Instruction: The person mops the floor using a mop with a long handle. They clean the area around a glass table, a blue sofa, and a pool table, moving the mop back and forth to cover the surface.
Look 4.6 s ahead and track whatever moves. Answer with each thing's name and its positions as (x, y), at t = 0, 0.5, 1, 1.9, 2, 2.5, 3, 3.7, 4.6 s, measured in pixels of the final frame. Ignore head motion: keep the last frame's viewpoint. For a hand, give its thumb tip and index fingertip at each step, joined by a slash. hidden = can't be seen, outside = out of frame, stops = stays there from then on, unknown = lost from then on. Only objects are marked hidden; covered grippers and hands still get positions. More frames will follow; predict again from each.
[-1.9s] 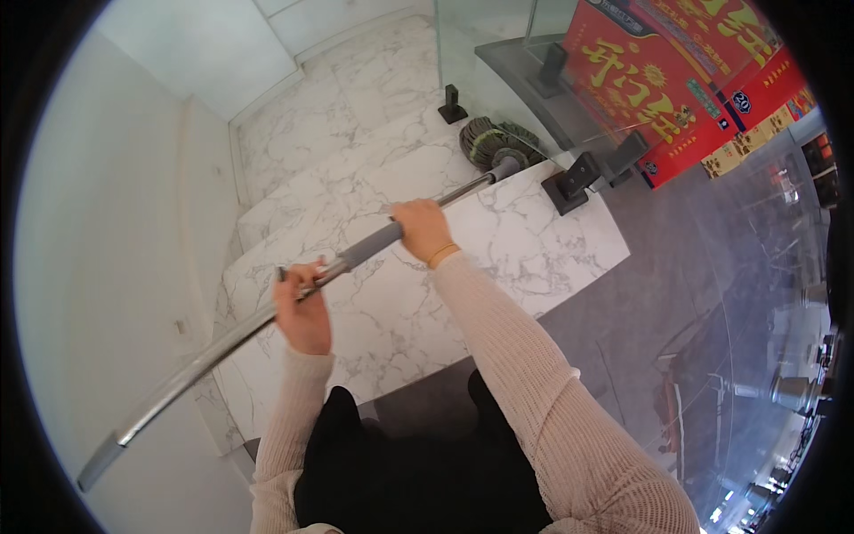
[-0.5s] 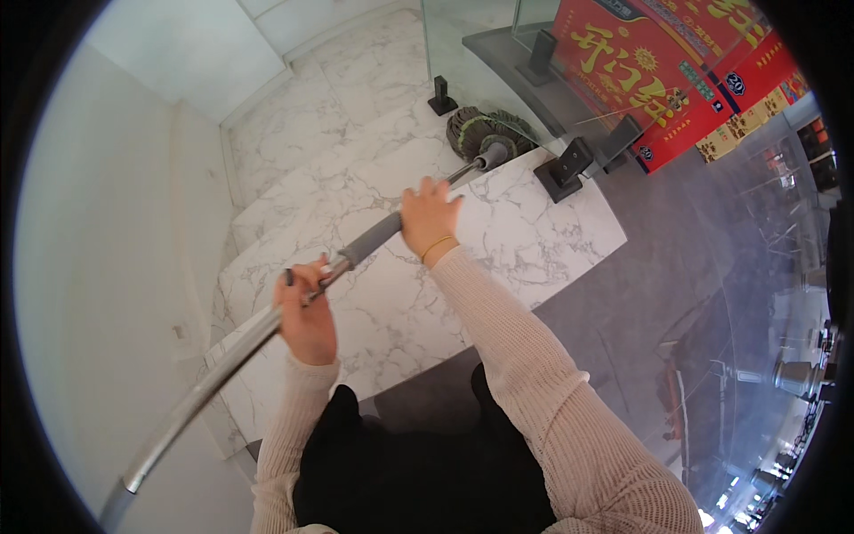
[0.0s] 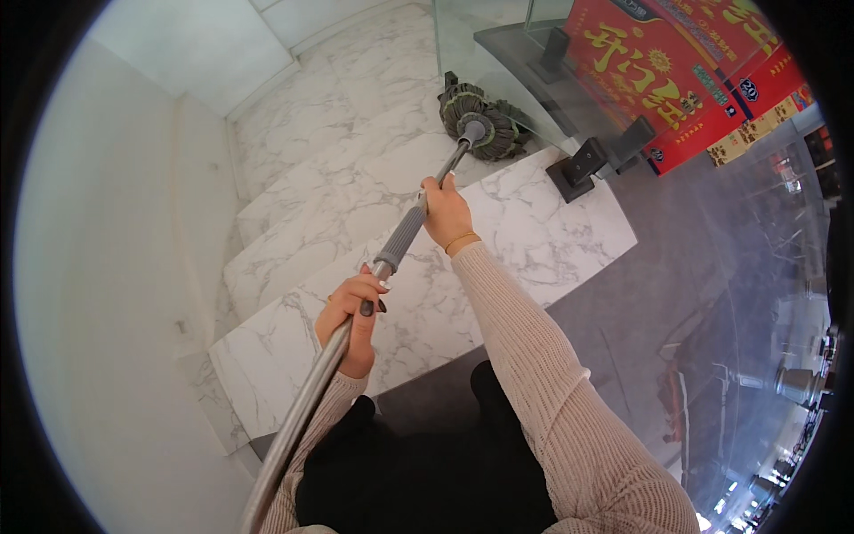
long-handled mop with gray string head: (407, 230) (298, 260) (335, 249) (327, 248) (308, 249) (246, 321) (274, 322) (300, 294) (311, 367)
left hand: (369, 301)/(370, 315) (189, 351)/(217, 377) (212, 312)/(231, 341) (175, 329)/(201, 358) (144, 365)/(168, 386) (94, 462)/(121, 481) (104, 434)/(126, 454) (120, 369)/(145, 392) (116, 365)/(136, 386)
right hand: (424, 204)/(425, 186) (317, 247)/(325, 233) (359, 231)/(370, 222) (359, 222)/(356, 211) (341, 218)/(333, 207) (268, 281)/(267, 277) (306, 289)/(302, 282) (330, 268)/(336, 267) (347, 359)/(352, 355)

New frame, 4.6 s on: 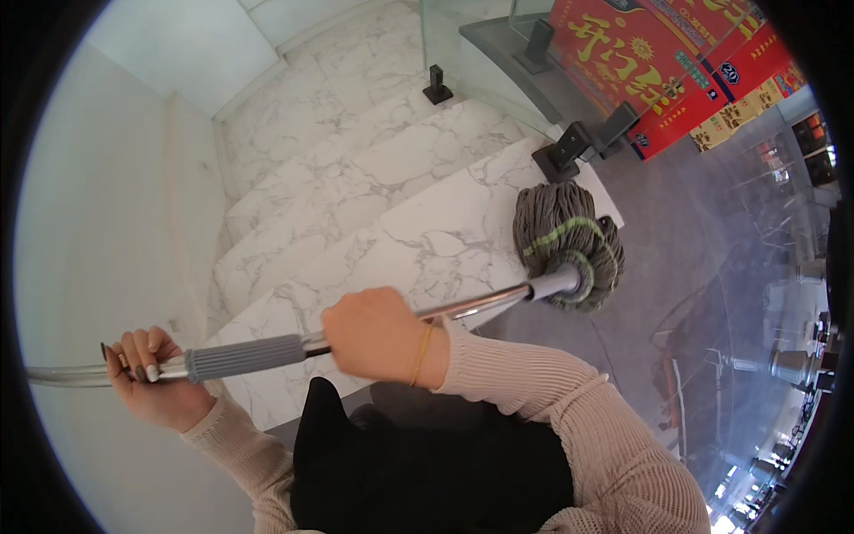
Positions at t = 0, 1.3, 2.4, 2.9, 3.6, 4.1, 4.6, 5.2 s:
long-handled mop with gray string head: (307, 347) (441, 257) (422, 260) (280, 368) (177, 332) hidden hidden hidden
left hand: (107, 350)/(127, 371) (278, 329)/(298, 331) (261, 313)/(290, 321) (105, 428)/(130, 446) unknown
right hand: (343, 340)/(349, 336) (475, 263)/(464, 221) (454, 254)/(451, 244) (307, 359)/(308, 353) (242, 339)/(241, 310) unknown

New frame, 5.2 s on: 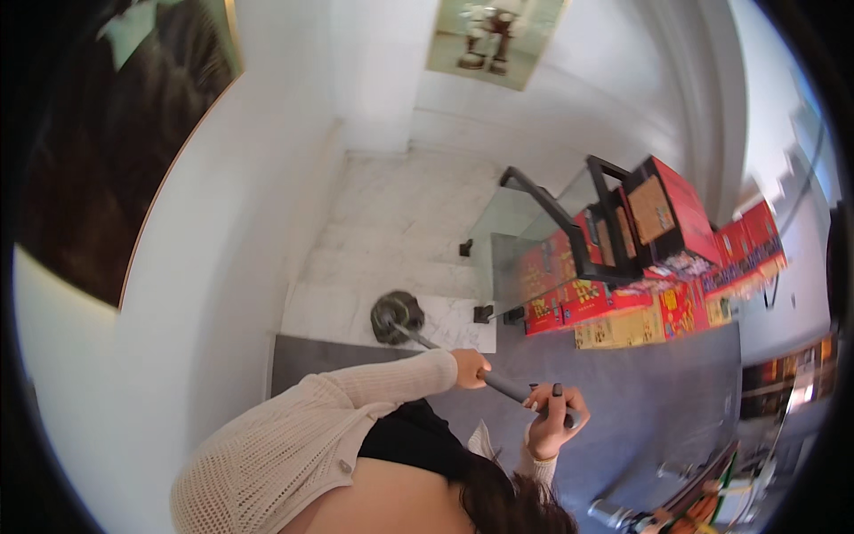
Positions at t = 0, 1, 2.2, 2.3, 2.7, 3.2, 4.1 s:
long-handled mop with gray string head: (440, 352) (359, 379) (326, 448) (340, 457) (426, 455) (428, 448) (441, 457)
left hand: (482, 385)/(476, 380) (424, 391)/(422, 389) (374, 428)/(366, 429) (389, 436)/(381, 436) (479, 433)/(474, 430) (460, 423)/(450, 420) (453, 416)/(448, 415)
right hand: (557, 388)/(546, 401) (441, 445)/(447, 457) (398, 432)/(405, 443) (426, 441)/(430, 451) (567, 441)/(564, 451) (540, 432)/(542, 439) (540, 447)/(544, 456)

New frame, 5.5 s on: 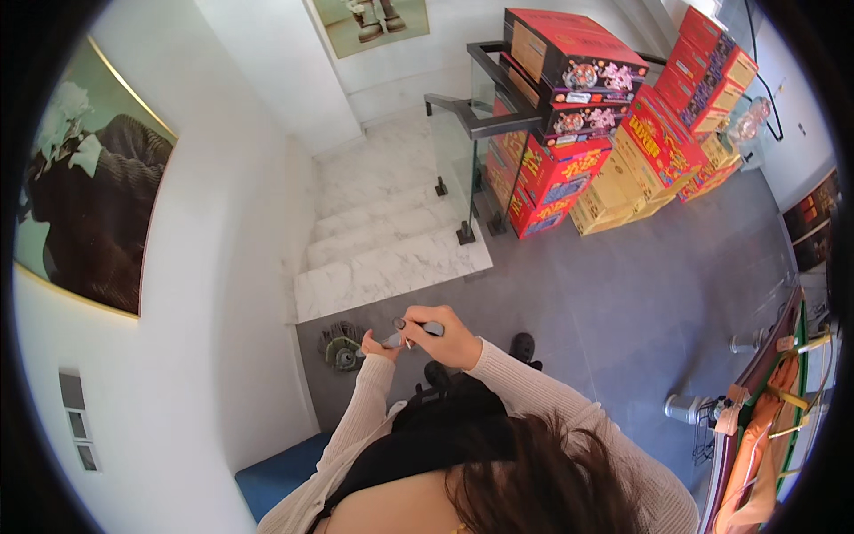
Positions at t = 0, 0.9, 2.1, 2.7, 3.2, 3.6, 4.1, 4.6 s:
long-handled mop with gray string head: (380, 343) (615, 260) (656, 263) (669, 306) (592, 388) (540, 414) (612, 392) (701, 331)
left hand: (373, 322)/(380, 325) (594, 279)/(583, 261) (638, 281)/(639, 265) (654, 321)/(655, 304) (601, 377)/(590, 367) (543, 393)/(538, 389) (599, 374)/(594, 368) (674, 332)/(677, 322)
right hand: (402, 324)/(407, 336) (662, 286)/(668, 284) (670, 276)/(674, 278) (714, 317)/(712, 320) (674, 370)/(667, 379) (622, 399)/(620, 407) (691, 376)/(686, 387) (749, 348)/(747, 350)

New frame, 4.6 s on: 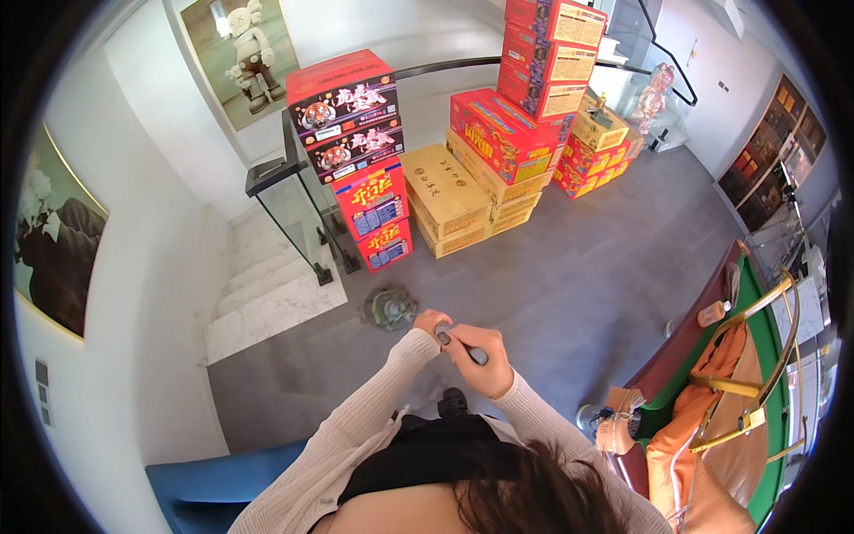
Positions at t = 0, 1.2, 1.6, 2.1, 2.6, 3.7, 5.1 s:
long-handled mop with gray string head: (427, 328) (446, 363) (468, 335) (480, 334) (424, 381) (462, 476) (444, 417)
left hand: (450, 337)/(449, 325) (458, 360)/(456, 355) (493, 332)/(483, 337) (506, 340)/(501, 335) (464, 366)/(460, 362) (482, 451)/(479, 441) (400, 485)/(416, 488)
right hand: (449, 341)/(447, 344) (522, 338)/(519, 348) (533, 349)/(536, 352) (544, 348)/(540, 354) (508, 355)/(504, 365) outside (459, 458)/(452, 451)

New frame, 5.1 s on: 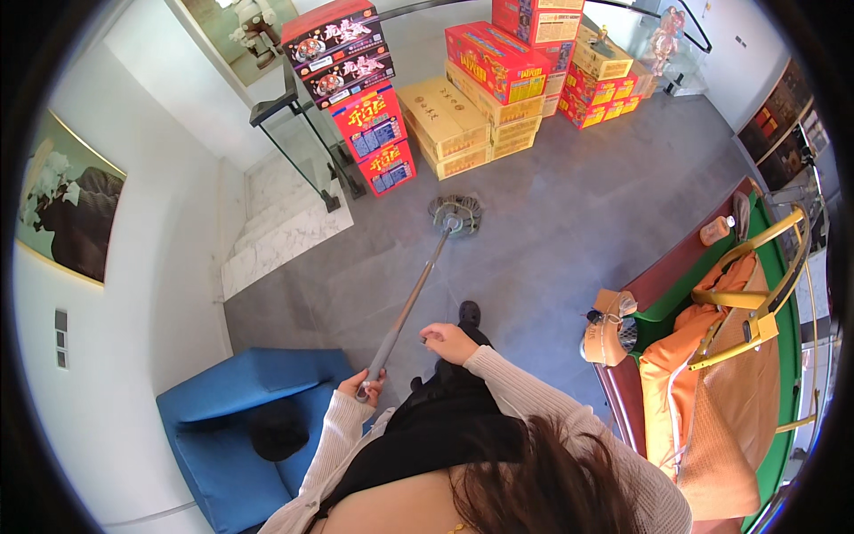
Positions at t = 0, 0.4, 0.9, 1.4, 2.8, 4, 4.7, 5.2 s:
long-handled mop with gray string head: (414, 296) (423, 251) (461, 192) (483, 214) (469, 176) (538, 173) (547, 184) (490, 247)
left hand: (366, 369)/(381, 373) (390, 308)/(388, 299) (438, 238)/(433, 227) (445, 263)/(439, 250) (433, 225)/(439, 230) (519, 206)/(528, 193) (502, 177)/(514, 179) (401, 328)/(412, 292)
right hand: (427, 343)/(422, 337) (425, 303)/(422, 295) (451, 240)/(448, 218) (460, 250)/(447, 242) (445, 237)/(434, 219) (521, 203)/(520, 196) (496, 212)/(498, 200) (420, 309)/(423, 298)

